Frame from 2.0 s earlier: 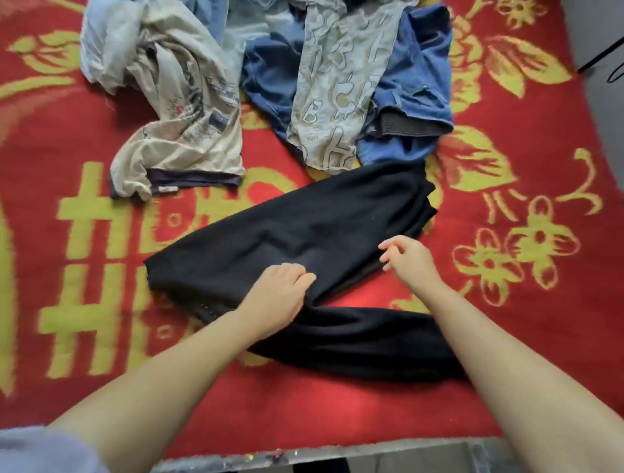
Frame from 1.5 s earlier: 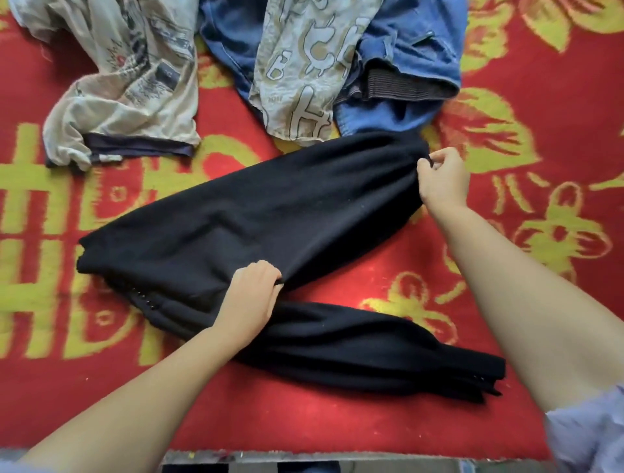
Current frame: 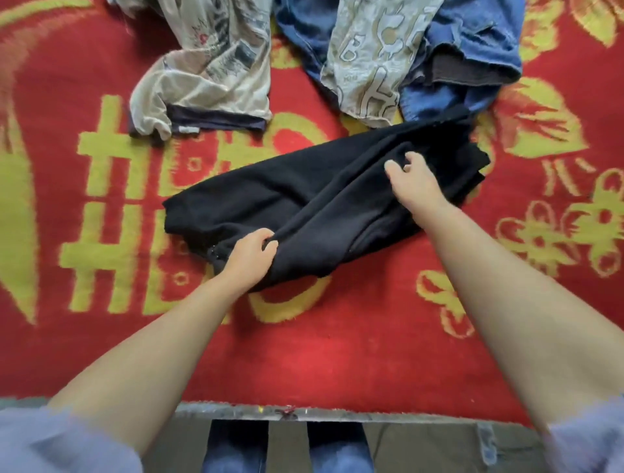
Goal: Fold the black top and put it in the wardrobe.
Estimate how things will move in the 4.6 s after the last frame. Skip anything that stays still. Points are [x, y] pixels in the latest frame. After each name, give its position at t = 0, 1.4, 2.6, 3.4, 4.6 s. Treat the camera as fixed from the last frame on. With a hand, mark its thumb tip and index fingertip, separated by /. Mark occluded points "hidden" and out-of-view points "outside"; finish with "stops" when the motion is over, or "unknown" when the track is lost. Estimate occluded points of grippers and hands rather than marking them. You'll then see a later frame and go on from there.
black long-sleeved top: [327, 203] [384, 189] [340, 247] [337, 215] [343, 196]
left hand: [274, 240]/[275, 241] [307, 213]/[349, 182] [249, 297]/[283, 278] [287, 161]/[289, 173] [297, 222]/[325, 190]
right hand: [390, 163]/[403, 157] [364, 248]/[376, 241] [359, 352]/[336, 304] [381, 169]/[380, 152] [362, 230]/[349, 193]

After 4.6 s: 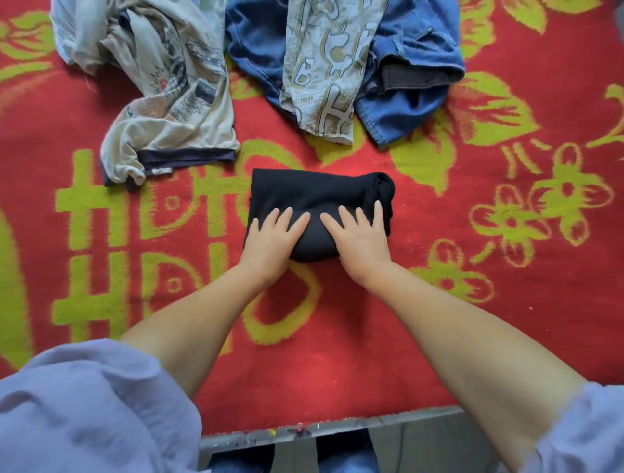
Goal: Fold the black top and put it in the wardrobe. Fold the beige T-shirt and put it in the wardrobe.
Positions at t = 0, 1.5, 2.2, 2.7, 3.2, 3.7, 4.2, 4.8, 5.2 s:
black long-sleeved top: [320, 210] hidden hidden outside outside outside outside outside hidden

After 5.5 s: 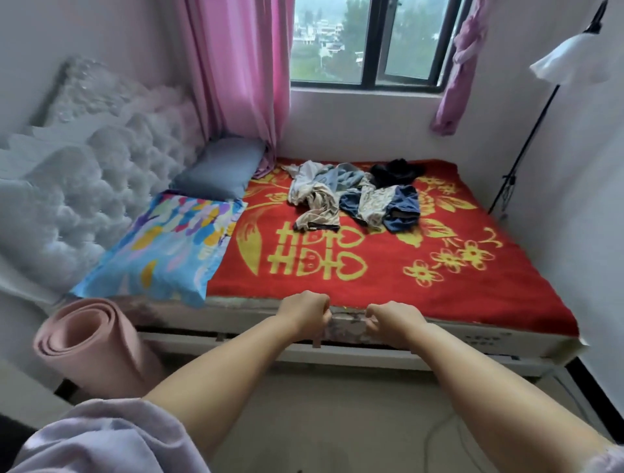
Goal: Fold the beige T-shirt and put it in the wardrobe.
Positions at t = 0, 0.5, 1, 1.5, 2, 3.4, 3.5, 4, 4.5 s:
beige printed T-shirt with navy trim: [319, 207] [319, 207] [319, 207] [319, 207] [320, 214] [350, 144] [353, 138] [366, 125] [379, 122]
left hand: [327, 307]/[321, 313] [353, 251]/[349, 258] [358, 223]/[356, 229] [339, 237]/[339, 241] [329, 232]/[331, 225] [344, 81]/[344, 86] [338, 69]/[342, 72] [366, 82]/[368, 67] [359, 93]/[358, 91]
right hand: [365, 316]/[369, 315] [388, 260]/[389, 264] [397, 233]/[397, 239] [360, 238]/[358, 241] [347, 254]/[348, 249] [369, 73]/[372, 81] [374, 75]/[377, 83] [372, 57]/[376, 59] [399, 33]/[399, 38]

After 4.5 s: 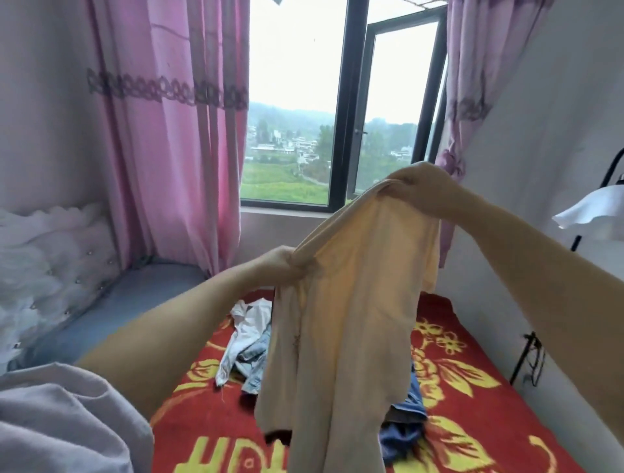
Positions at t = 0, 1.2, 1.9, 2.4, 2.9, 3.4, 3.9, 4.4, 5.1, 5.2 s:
beige printed T-shirt with navy trim: [351, 317] [387, 343] [304, 360] [337, 341] [358, 370] [300, 374] [347, 326] [361, 358] [325, 345] [329, 345]
left hand: [307, 276]/[305, 276] [360, 306]/[360, 301] [332, 237]/[335, 230] [339, 247]/[351, 212] [316, 270]/[313, 277] [334, 236]/[335, 243] [305, 267]/[300, 271] [282, 234]/[279, 244] [324, 226]/[322, 237] [331, 229]/[333, 238]
right hand: [378, 186]/[379, 193] [346, 251]/[343, 261] [339, 253]/[336, 259] [341, 235]/[336, 239] [419, 252]/[420, 259] [325, 257]/[325, 271] [362, 196]/[362, 210] [413, 229]/[419, 247] [352, 218]/[355, 238] [343, 219]/[340, 241]

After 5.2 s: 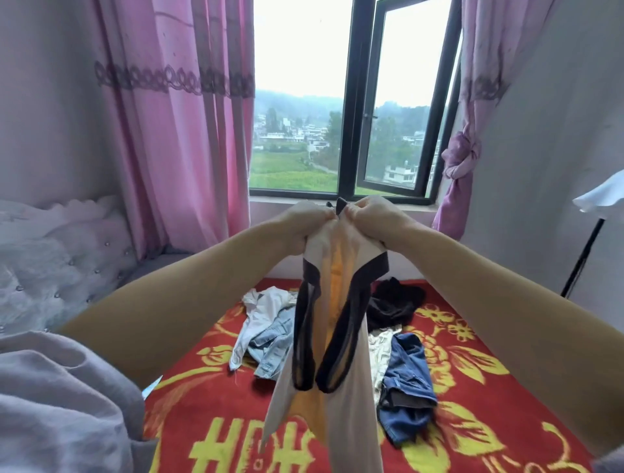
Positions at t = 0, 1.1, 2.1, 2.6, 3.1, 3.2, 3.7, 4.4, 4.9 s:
beige printed T-shirt with navy trim: [336, 332] [327, 326] [292, 335] [260, 311] [256, 331] [257, 307] [271, 341] outside outside
left hand: [335, 216]/[338, 225] [312, 205]/[314, 213] [284, 217]/[288, 218] [258, 209]/[249, 210] [257, 241]/[252, 244] [259, 228]/[255, 230] [253, 350]/[257, 343] outside outside
right hand: [348, 206]/[346, 228] [349, 230]/[329, 225] [349, 247]/[353, 258] [326, 223]/[338, 233] [308, 255]/[307, 263] [311, 240]/[310, 248] [306, 340]/[311, 347] outside outside

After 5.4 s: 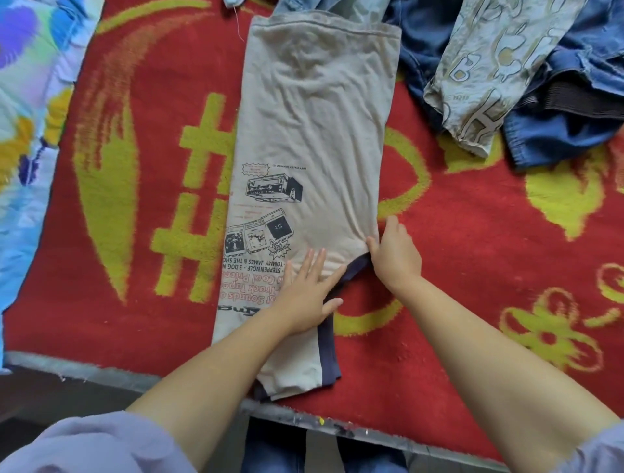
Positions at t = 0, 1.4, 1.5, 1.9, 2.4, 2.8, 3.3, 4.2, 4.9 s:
beige printed T-shirt with navy trim: [304, 195] [306, 168] [306, 167] [302, 162] [308, 160] [295, 201] [307, 184] [308, 234] [309, 228]
left hand: [337, 298]/[343, 263] [242, 231]/[241, 206] [241, 241]/[247, 201] [243, 185]/[229, 170] [239, 258]/[274, 229] [218, 264]/[221, 269] [234, 188]/[235, 199] [231, 295]/[267, 290] [233, 203]/[232, 211]
right hand: [372, 240]/[384, 226] [331, 235]/[334, 221] [331, 232]/[343, 196] [322, 195]/[341, 170] [341, 266]/[305, 235] [352, 264]/[344, 264] [346, 187]/[353, 173] [360, 295]/[333, 292] [377, 198]/[382, 196]

